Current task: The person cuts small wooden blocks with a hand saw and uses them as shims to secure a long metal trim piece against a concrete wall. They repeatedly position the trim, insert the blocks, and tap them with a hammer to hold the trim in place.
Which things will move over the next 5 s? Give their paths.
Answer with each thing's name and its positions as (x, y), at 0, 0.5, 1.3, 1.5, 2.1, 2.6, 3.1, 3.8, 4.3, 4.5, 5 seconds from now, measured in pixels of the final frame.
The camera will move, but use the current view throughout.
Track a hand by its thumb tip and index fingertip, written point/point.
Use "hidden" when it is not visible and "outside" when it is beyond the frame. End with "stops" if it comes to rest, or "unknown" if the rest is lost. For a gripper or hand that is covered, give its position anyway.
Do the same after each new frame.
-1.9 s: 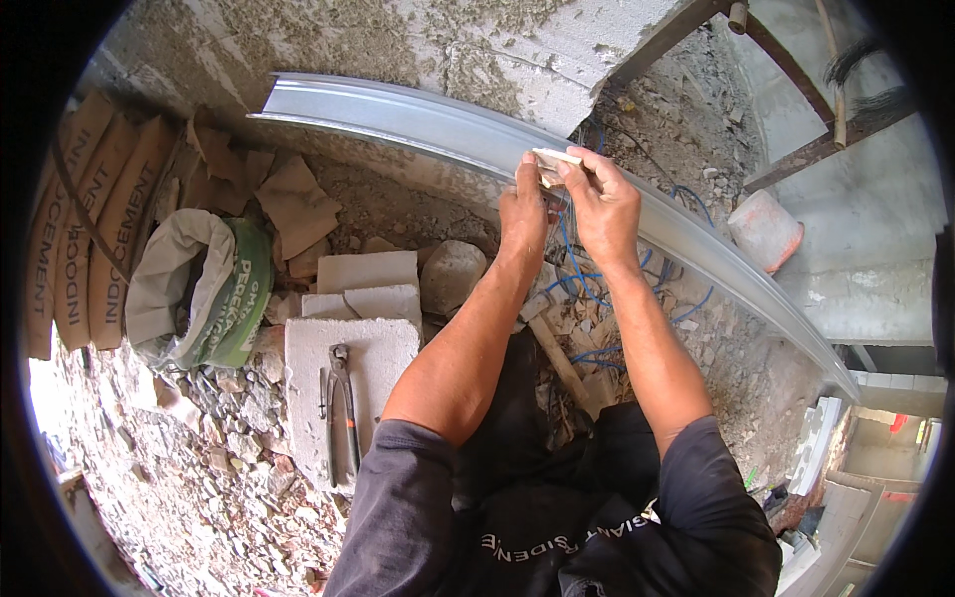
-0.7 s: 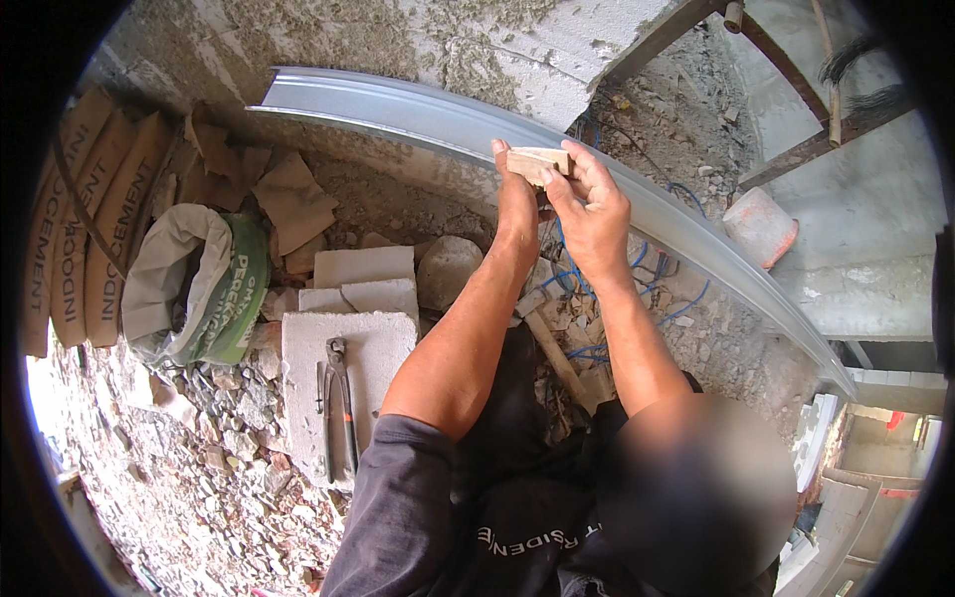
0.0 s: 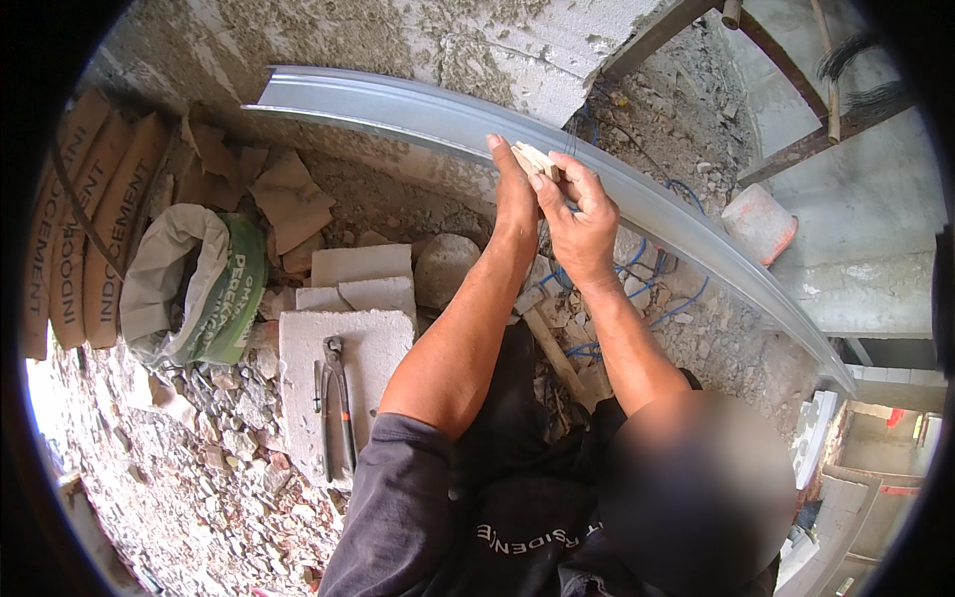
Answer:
long silver metal trim channel: (615, 187) (603, 182) (616, 189) (614, 187) (612, 186) (546, 158) (569, 168) (561, 166) (553, 170) stops
small wooden shim blocks: (536, 163) (513, 153) (530, 149) (529, 151) (527, 150) (539, 143) (541, 92) (523, 103) (517, 108) stops
thin dark tie wire: hidden hidden hidden hidden hidden hidden (556, 191) (556, 191) (556, 191) (562, 184) (576, 169)
left hand: (489, 140)/(546, 153) (507, 141)/(544, 161) (496, 140)/(541, 143) (490, 143)/(542, 150) (496, 140)/(546, 146) (501, 135)/(554, 163) (529, 143)/(548, 166) (548, 169)/(548, 179) (546, 173)/(549, 184) (547, 169)/(552, 181) (545, 158)/(546, 183)
right hand: (543, 181)/(555, 156) (521, 178)/(536, 157) (545, 168)/(559, 144) (542, 171)/(555, 148) (538, 175)/(548, 154) (555, 155)/(560, 131) (555, 94)/(561, 74) (533, 101)/(533, 84) (522, 114)/(523, 96) (522, 114)/(521, 100) (528, 110)/(530, 102)

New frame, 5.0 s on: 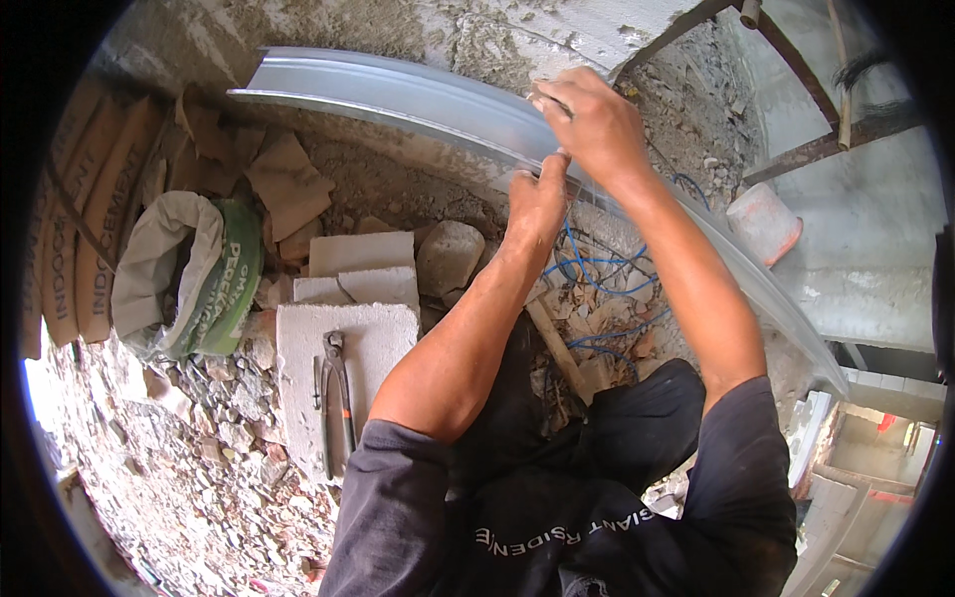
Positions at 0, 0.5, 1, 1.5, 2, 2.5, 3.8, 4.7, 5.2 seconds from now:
long silver metal trim channel: (570, 167) (561, 149) (599, 178) (617, 187) (618, 191) (609, 188) stops
thin dark tie wire: (606, 167) (615, 154) (613, 166) (581, 168) (578, 155) (578, 153) (592, 158) stops
left hand: (562, 150)/(560, 175) (549, 140)/(555, 168) (543, 146)/(537, 179) (533, 146)/(535, 189) (545, 164)/(537, 189) (547, 162)/(527, 172) (562, 167)/(545, 187) (562, 168)/(538, 176) (565, 169)/(535, 180)
right hand: (548, 99)/(550, 90) (574, 146)/(589, 160) (568, 195)/(573, 184) (543, 215)/(537, 209) (533, 221)/(530, 213) (549, 216)/(560, 198) (566, 217)/(575, 206) (539, 219)/(559, 203) (545, 218)/(558, 204)

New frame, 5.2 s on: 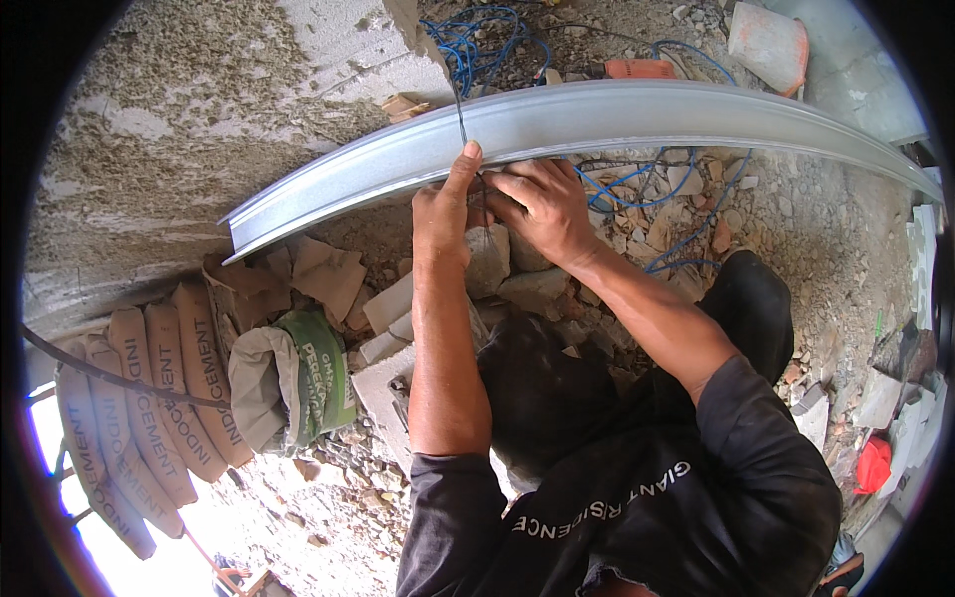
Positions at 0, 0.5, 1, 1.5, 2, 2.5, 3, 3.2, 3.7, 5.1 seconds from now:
long silver metal trim channel: (537, 122) (528, 125) (524, 126) (512, 129) (498, 131) (498, 130) (523, 132) (533, 123) (525, 131) (520, 132)
left hand: (475, 149)/(475, 167) (471, 148)/(476, 168) (470, 154)/(478, 185) (473, 151)/(480, 181) (478, 149)/(484, 175) (476, 150)/(488, 166) (464, 148)/(474, 162) (467, 147)/(471, 152) (461, 151)/(468, 161) (417, 158)/(453, 148)
right hand: (498, 199)/(494, 181) (490, 189)/(482, 199) (505, 221)/(508, 197) (504, 203)/(500, 178) (498, 200)/(496, 179) (519, 191)/(507, 185) (591, 230)/(592, 232) (600, 235)/(603, 237) (587, 254)/(593, 258) (571, 192)/(565, 192)

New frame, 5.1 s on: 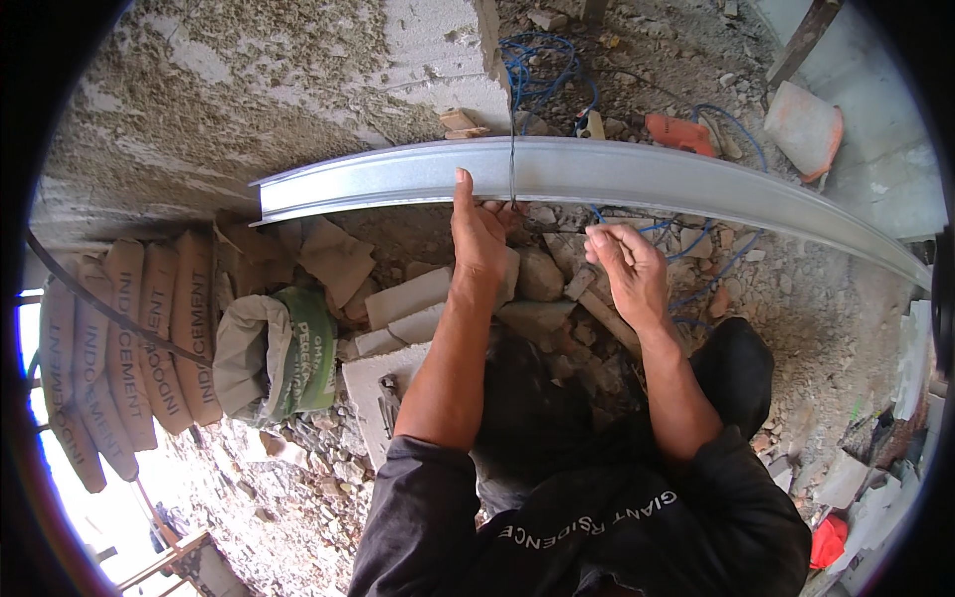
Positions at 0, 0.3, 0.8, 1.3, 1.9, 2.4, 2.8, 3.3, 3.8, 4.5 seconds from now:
long silver metal trim channel: (560, 170) (561, 167) (556, 157) (506, 157) (512, 152) (524, 152) (523, 164) (538, 158) (525, 156) (529, 159)
left hand: (460, 172)/(492, 169) (458, 171)/(485, 165) (427, 174)/(464, 150) (445, 155)/(480, 134) (438, 175)/(476, 164) (409, 390)/(407, 376) (384, 428)/(382, 429) (393, 358)/(388, 351) (434, 179)/(446, 176) (429, 158)/(449, 163)
right hand: (596, 238)/(589, 235) (545, 219)/(550, 202) (531, 192)/(537, 172) (516, 201)/(516, 119) (522, 184)/(513, 117) (520, 184)/(508, 122) (514, 190)/(503, 125) (525, 191)/(516, 124) stops

